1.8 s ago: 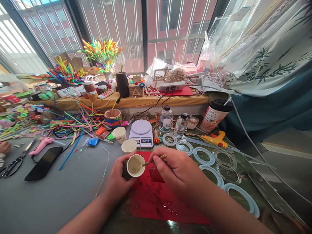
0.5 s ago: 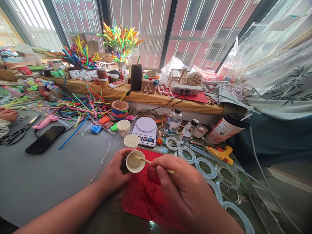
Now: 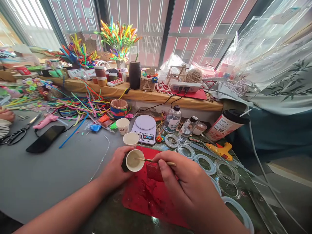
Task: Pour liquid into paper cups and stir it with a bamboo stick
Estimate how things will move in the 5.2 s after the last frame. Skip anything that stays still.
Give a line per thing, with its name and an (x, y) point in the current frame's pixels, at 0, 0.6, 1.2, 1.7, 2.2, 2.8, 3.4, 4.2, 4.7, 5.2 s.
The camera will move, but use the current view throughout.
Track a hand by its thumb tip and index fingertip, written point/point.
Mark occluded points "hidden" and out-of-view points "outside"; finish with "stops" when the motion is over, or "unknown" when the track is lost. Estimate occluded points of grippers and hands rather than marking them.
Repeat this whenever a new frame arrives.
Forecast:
paper cup: (135, 161) (133, 162) (131, 161) (132, 160) (130, 159) stops
bamboo stick: (156, 161) (153, 167) (155, 163) (154, 165) (154, 164) (156, 162) (159, 154) (156, 160) (154, 162) (157, 158)
left hand: (135, 167)/(133, 150) (131, 166)/(132, 152) (131, 164)/(130, 150) (131, 164)/(130, 152) (131, 163)/(128, 149) stops
right hand: (163, 160)/(154, 168) (161, 166)/(150, 174) (164, 160)/(154, 169) (162, 163)/(153, 173) (162, 159)/(156, 169) (162, 157)/(153, 165) (164, 155)/(156, 162) (162, 156)/(155, 164) (162, 158)/(155, 165) (164, 160)/(157, 169)

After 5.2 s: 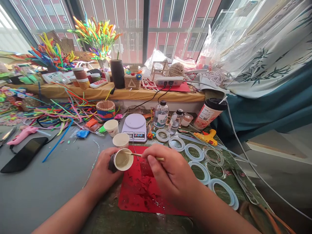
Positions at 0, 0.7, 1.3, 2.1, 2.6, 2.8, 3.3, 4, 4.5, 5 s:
bamboo stick: (144, 156) (141, 166) (139, 166) (146, 163) (145, 156) (141, 161) (143, 166) (143, 163) (142, 167) (144, 160)
right hand: (150, 158)/(144, 168) (144, 168)/(139, 178) (144, 167)/(137, 173) (145, 164)/(141, 174) (149, 158)/(142, 168) (147, 163)/(139, 172) (147, 166)/(143, 179) (148, 163)/(143, 174) (148, 166)/(142, 177) (148, 164)/(142, 177)

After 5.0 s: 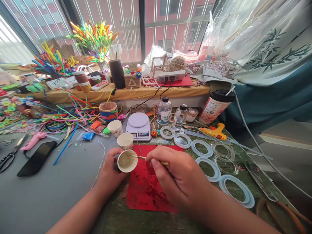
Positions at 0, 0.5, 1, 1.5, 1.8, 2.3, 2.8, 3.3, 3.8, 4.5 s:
bamboo stick: (149, 159) (146, 165) (151, 159) (150, 156) (154, 155) (151, 153) (146, 161) (149, 158) (152, 151) (149, 150)
right hand: (153, 163)/(148, 177) (154, 160)/(148, 172) (151, 163)/(147, 174) (153, 157)/(150, 168) (155, 158)/(157, 170) (156, 155)/(157, 167) (154, 156)/(148, 166) (154, 152)/(150, 161) (156, 150)/(152, 160) (158, 146)/(152, 156)

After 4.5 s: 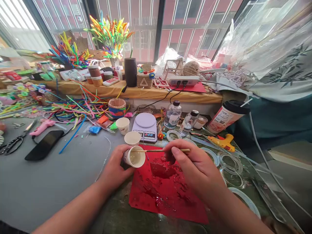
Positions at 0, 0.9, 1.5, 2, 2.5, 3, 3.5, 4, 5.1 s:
bamboo stick: (160, 151) (159, 160) (158, 163) (163, 156) (162, 154) (161, 154) (164, 150) (159, 158) (163, 154)
left hand: (133, 163)/(132, 149) (133, 162)/(132, 149) (133, 162)/(131, 149) (133, 161)/(132, 148) (134, 162)/(132, 149) (133, 161)/(130, 148) (132, 161)/(128, 148) (132, 159)/(127, 146) (134, 166)/(134, 151)
right hand: (171, 148)/(164, 157) (168, 153)/(161, 162) (167, 156)/(159, 165) (169, 158)/(162, 167) (170, 155)/(163, 165) (170, 157)/(162, 166) (173, 150)/(165, 157) (169, 153)/(162, 161) (170, 151)/(164, 158)

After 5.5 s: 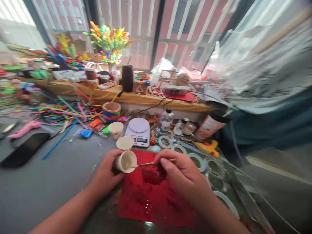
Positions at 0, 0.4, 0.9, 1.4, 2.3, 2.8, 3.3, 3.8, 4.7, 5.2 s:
paper cup: (127, 162) (126, 161) (126, 161) (128, 162) (128, 166) (125, 166) (122, 165) (125, 170) (127, 169) (127, 167)
bamboo stick: (152, 164) (154, 162) (152, 161) (150, 169) (157, 167) (157, 165) (153, 172) (151, 175) (152, 172) (156, 166)
left hand: (126, 169)/(125, 154) (126, 166)/(122, 152) (125, 166)/(123, 152) (126, 167)/(125, 153) (128, 171)/(126, 155) (126, 168)/(128, 156) (127, 171)/(125, 155) (129, 173)/(128, 163) (129, 174)/(130, 163) (128, 173)/(127, 159)
right hand: (162, 156)/(155, 165) (161, 158)/(156, 166) (162, 159)/(156, 167) (159, 167)/(151, 175) (163, 169)/(159, 181) (163, 171)/(156, 181) (161, 175)/(157, 185) (160, 174)/(153, 185) (163, 164)/(154, 177) (163, 164)/(154, 177)

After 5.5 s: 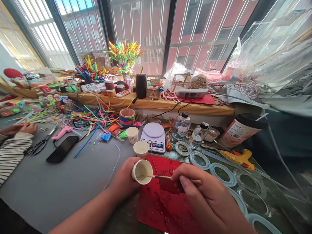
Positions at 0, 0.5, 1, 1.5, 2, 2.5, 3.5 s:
paper cup: (142, 172) (142, 172) (143, 173) (142, 172) (140, 172) (136, 174) (134, 170)
bamboo stick: (172, 178) (170, 174) (173, 173) (169, 177) (173, 178) (176, 178) (173, 168)
left hand: (144, 177)/(143, 164) (143, 177)/(144, 166) (144, 177)/(144, 166) (143, 176)/(143, 165) (142, 174)/(141, 163) (141, 173)/(140, 163) (143, 175)/(137, 160)
right hand: (182, 173)/(172, 187) (180, 170)/(172, 182) (180, 172)/(172, 184) (180, 173)/(171, 184) (181, 176)/(174, 189) (185, 176)/(175, 186) (185, 166)/(173, 165)

